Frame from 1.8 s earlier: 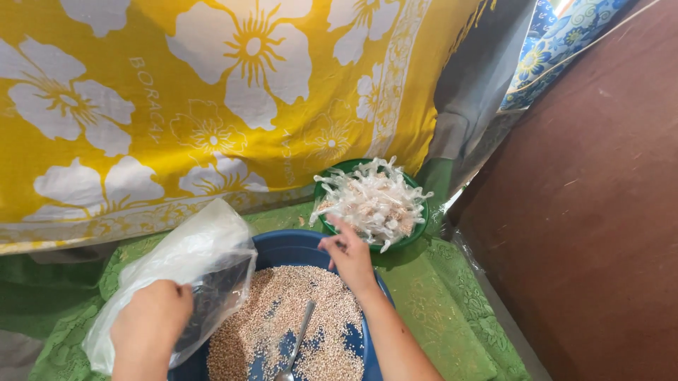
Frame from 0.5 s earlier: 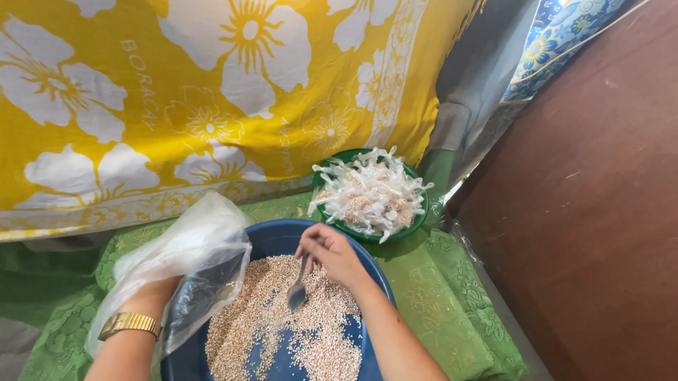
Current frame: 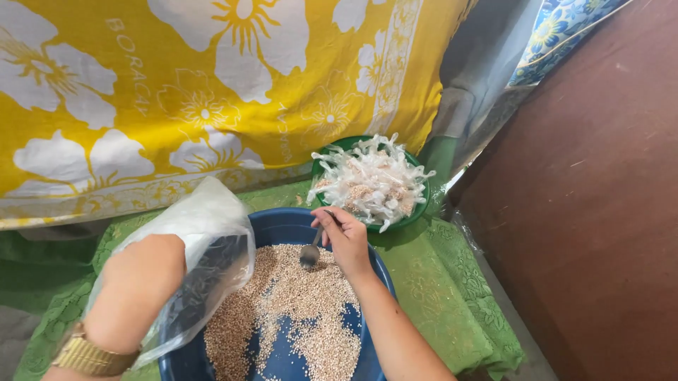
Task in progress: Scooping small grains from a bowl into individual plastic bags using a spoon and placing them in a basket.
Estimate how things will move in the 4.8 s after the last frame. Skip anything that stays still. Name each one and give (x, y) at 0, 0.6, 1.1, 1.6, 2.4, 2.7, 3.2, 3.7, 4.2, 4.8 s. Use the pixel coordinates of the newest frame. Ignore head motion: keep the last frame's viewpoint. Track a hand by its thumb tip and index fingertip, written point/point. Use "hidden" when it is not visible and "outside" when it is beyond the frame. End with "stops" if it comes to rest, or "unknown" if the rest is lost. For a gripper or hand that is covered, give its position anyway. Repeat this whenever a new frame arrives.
metal spoon: (317, 239) (326, 256) (303, 257) (314, 247) (278, 266) (311, 236) (354, 218) (331, 222) (293, 265) (330, 222)
large translucent plastic bag: (185, 265) (157, 273) stops
small clear plastic bag: hidden (293, 227) (285, 231) (302, 217) (246, 250) (251, 260) (257, 276) (264, 273) (261, 264) (256, 275)
left hand: (163, 262)/(168, 268) (292, 206)/(283, 185) (272, 216)/(261, 207) (306, 225)/(302, 225) (249, 207)/(256, 209) (259, 214)/(263, 215) (282, 230)/(285, 234) (296, 239)/(299, 241) (263, 250)/(274, 207) (269, 268)/(296, 241)
right hand: (321, 214)/(311, 215) (343, 204)/(327, 207) (289, 249)/(288, 229) (334, 210)/(322, 216) (297, 235)/(287, 247) (349, 201)/(337, 211) (406, 196)/(391, 203) (369, 201)/(357, 207) (310, 229)/(306, 235) (375, 192)/(363, 198)

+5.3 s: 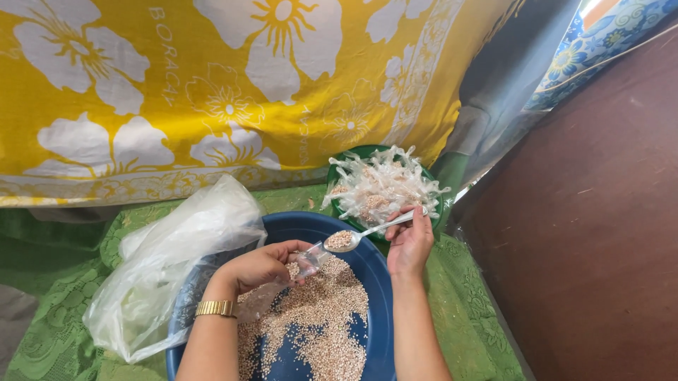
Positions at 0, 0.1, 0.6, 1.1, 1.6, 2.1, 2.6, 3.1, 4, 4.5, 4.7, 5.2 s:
metal spoon: (372, 230) (372, 230) (359, 233) (316, 335) stops
small clear plastic bag: (278, 280) (278, 281) (283, 274) (302, 264) (327, 239) (323, 239) (324, 242) (340, 249) (327, 254) (315, 246) (322, 251) (319, 231)
left hand: (288, 281)/(318, 254) (288, 282)/(318, 255) (290, 277)/(317, 244) (318, 260)/(319, 208) (287, 250)/(300, 217) (323, 251)/(323, 259) (329, 263)/(325, 233) (334, 267)/(322, 211) (336, 266)/(338, 255) (319, 236)/(322, 231) (330, 246)/(329, 238) (319, 229)/(323, 226)
right hand: (422, 207)/(408, 210) (421, 208)/(407, 209) (405, 216)/(390, 212) (314, 241)/(314, 232) (342, 238)/(329, 230) (333, 250)/(314, 222) (342, 231)/(333, 225) (350, 244)/(337, 225) (338, 260)/(309, 228) (310, 274)/(314, 288) (339, 234)/(341, 221) (311, 238)/(321, 243)

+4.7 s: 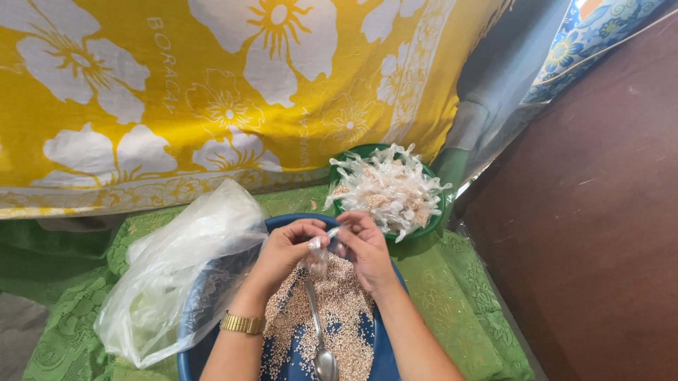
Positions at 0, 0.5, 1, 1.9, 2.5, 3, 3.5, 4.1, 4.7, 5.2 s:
metal spoon: (319, 333) (319, 333) (319, 333) (319, 333) (319, 333) (319, 330) (324, 309) (310, 300) (323, 289) (332, 274)
large translucent plastic bag: (182, 272) (182, 272) (182, 272) (182, 272) (182, 272) (194, 249) (190, 252) (193, 258) (194, 270) (194, 270)
small clear plastic bag: (321, 248) (318, 228) (323, 225) (322, 226) hidden hidden hidden hidden hidden hidden
small clear plastic bag: hidden hidden hidden hidden hidden hidden hidden hidden (215, 248) (341, 193)
left hand: (329, 243)/(328, 235) (318, 227)/(321, 224) (325, 233)/(318, 203) (331, 248)/(316, 210) (209, 252)/(200, 281) (192, 250)/(196, 241) (184, 247)/(182, 246) (168, 258)/(174, 256) (224, 234)/(221, 241) (337, 212)/(339, 175)
right hand: (337, 230)/(339, 218) (310, 235)/(319, 240) (328, 231)/(330, 227) (335, 230)/(335, 233) (355, 210)/(360, 188) (298, 301)/(327, 303) (293, 277)/(315, 288) (297, 287)/(301, 288) (301, 248)/(302, 266) (329, 226)/(329, 239)

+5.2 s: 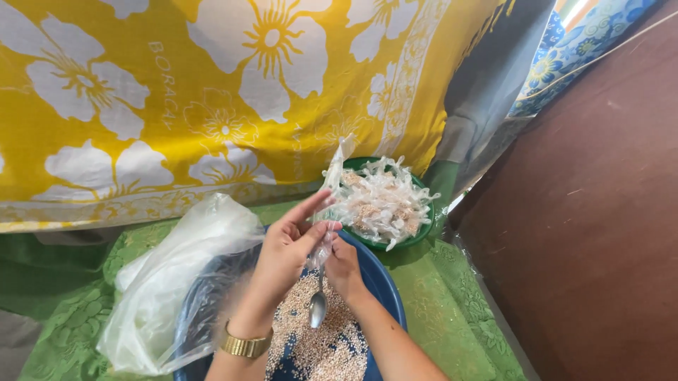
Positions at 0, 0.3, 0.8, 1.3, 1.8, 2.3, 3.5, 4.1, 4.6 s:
metal spoon: (320, 286) (320, 275) (331, 282) (314, 291) (321, 253) (272, 302) (349, 240) (323, 253) (283, 308)
small clear plastic bag: (329, 206) (308, 215) (322, 252) (308, 250) (254, 263) (248, 276) (268, 302) (275, 292) (271, 258)
left hand: (324, 225)/(325, 189) (308, 237)/(305, 207) (308, 255)/(322, 252) (311, 240)/(313, 226) (245, 214)/(251, 221) (257, 219)/(261, 227) (307, 262)/(307, 268) (276, 265)/(280, 216) (277, 238)/(248, 192)
right hand: (320, 239)/(320, 252) (331, 225)/(320, 229) (331, 223)/(319, 237) (292, 271)/(295, 275) (335, 232)/(330, 226) (283, 276)/(281, 278) (390, 215)/(379, 217) (347, 226)/(342, 228) (296, 260)/(291, 265)

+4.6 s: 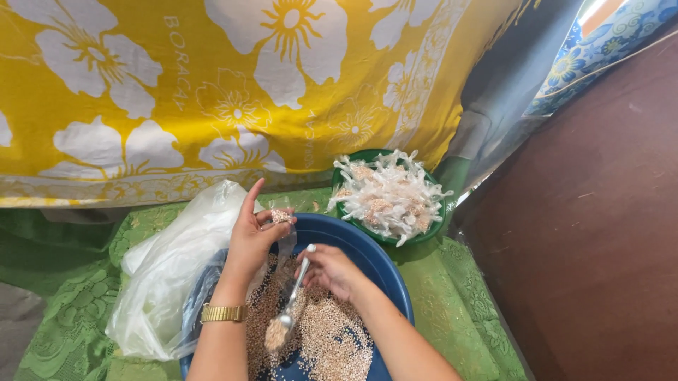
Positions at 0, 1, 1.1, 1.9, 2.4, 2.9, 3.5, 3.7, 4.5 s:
metal spoon: (292, 300) (408, 214) (407, 213) (371, 285) (343, 337) stops
small clear plastic bag: (282, 249) (320, 267) (324, 266) (326, 256) (340, 251) (362, 244) (361, 265) (354, 268) (344, 239)
left hand: (288, 229)/(261, 181) (336, 263)/(339, 205) (337, 264)/(342, 206) (335, 255)/(317, 192) (339, 266)/(338, 210) (320, 258)/(335, 200) (357, 283)/(350, 288) (351, 257)/(351, 249) (343, 237)/(338, 220)
right hand: (305, 252)/(300, 257) (454, 192)/(441, 188) (452, 190)/(439, 187) (382, 246)/(378, 236) (349, 226)/(347, 224) (390, 220)/(382, 219) (364, 268)/(364, 264) (365, 274)/(358, 285) (341, 241)/(347, 244)

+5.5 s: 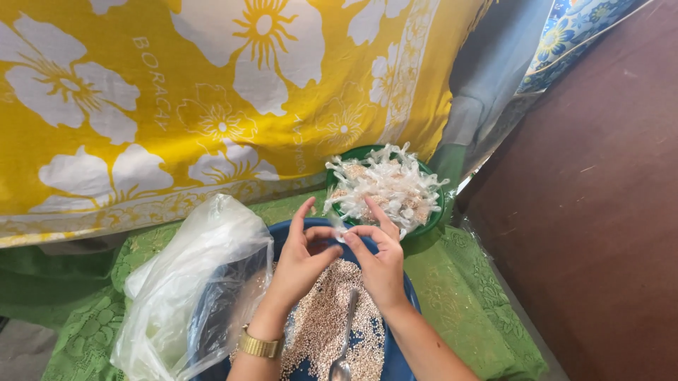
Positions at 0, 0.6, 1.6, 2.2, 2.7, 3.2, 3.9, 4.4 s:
metal spoon: (346, 338) (346, 338) (343, 348) (353, 347) (344, 324) (349, 338) (357, 315) (354, 333)
small clear plastic bag: (339, 231) (366, 214) hidden hidden hidden hidden hidden hidden
small clear plastic bag: hidden hidden hidden (191, 287) (234, 272) (297, 332) outside (306, 295)
left hand: (342, 252)/(313, 201) (316, 261)/(303, 240) (199, 271)/(196, 278) (181, 281)/(184, 282) (218, 272)/(226, 259) (279, 346)/(281, 358) outside/(331, 364) outside/(305, 358)
right hand: (345, 235)/(345, 232) (381, 208)/(378, 206) (339, 294)/(356, 292) (353, 301)/(350, 306) (328, 291)/(334, 296) (356, 298)/(350, 313) (369, 294)/(361, 308) (344, 324)/(334, 343)

